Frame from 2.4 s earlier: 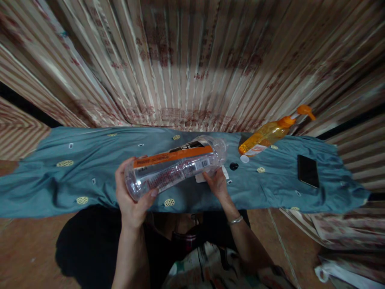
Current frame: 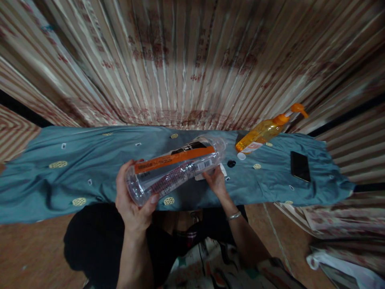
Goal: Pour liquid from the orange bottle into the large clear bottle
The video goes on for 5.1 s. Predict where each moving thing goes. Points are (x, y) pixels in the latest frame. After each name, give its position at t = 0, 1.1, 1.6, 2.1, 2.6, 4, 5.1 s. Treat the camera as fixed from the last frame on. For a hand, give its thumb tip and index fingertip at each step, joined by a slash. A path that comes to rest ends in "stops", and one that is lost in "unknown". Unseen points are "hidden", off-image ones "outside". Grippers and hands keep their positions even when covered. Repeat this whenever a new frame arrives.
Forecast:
left hand: (156, 193)/(132, 162) (161, 194)/(130, 163) (167, 197)/(131, 165) (164, 193)/(129, 163) (162, 193)/(126, 166) (164, 194)/(124, 170) (165, 194)/(125, 171)

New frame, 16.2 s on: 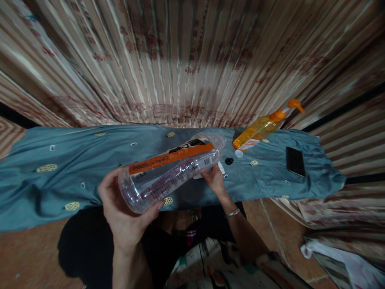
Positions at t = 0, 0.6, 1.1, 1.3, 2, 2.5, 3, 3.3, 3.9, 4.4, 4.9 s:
large clear plastic bottle with orange and black label: (171, 172) (171, 171) (171, 171) (171, 172) (171, 171) (171, 171) (171, 171) (171, 171) (171, 170) (171, 166) (171, 164)
left hand: (164, 195)/(121, 172) (165, 197)/(121, 172) (165, 196)/(122, 172) (165, 197)/(121, 172) (164, 197)/(121, 172) (161, 195)/(121, 172) (163, 195)/(123, 172) (165, 196)/(123, 172) (164, 193)/(122, 170) (159, 191)/(122, 158) (160, 185)/(128, 154)

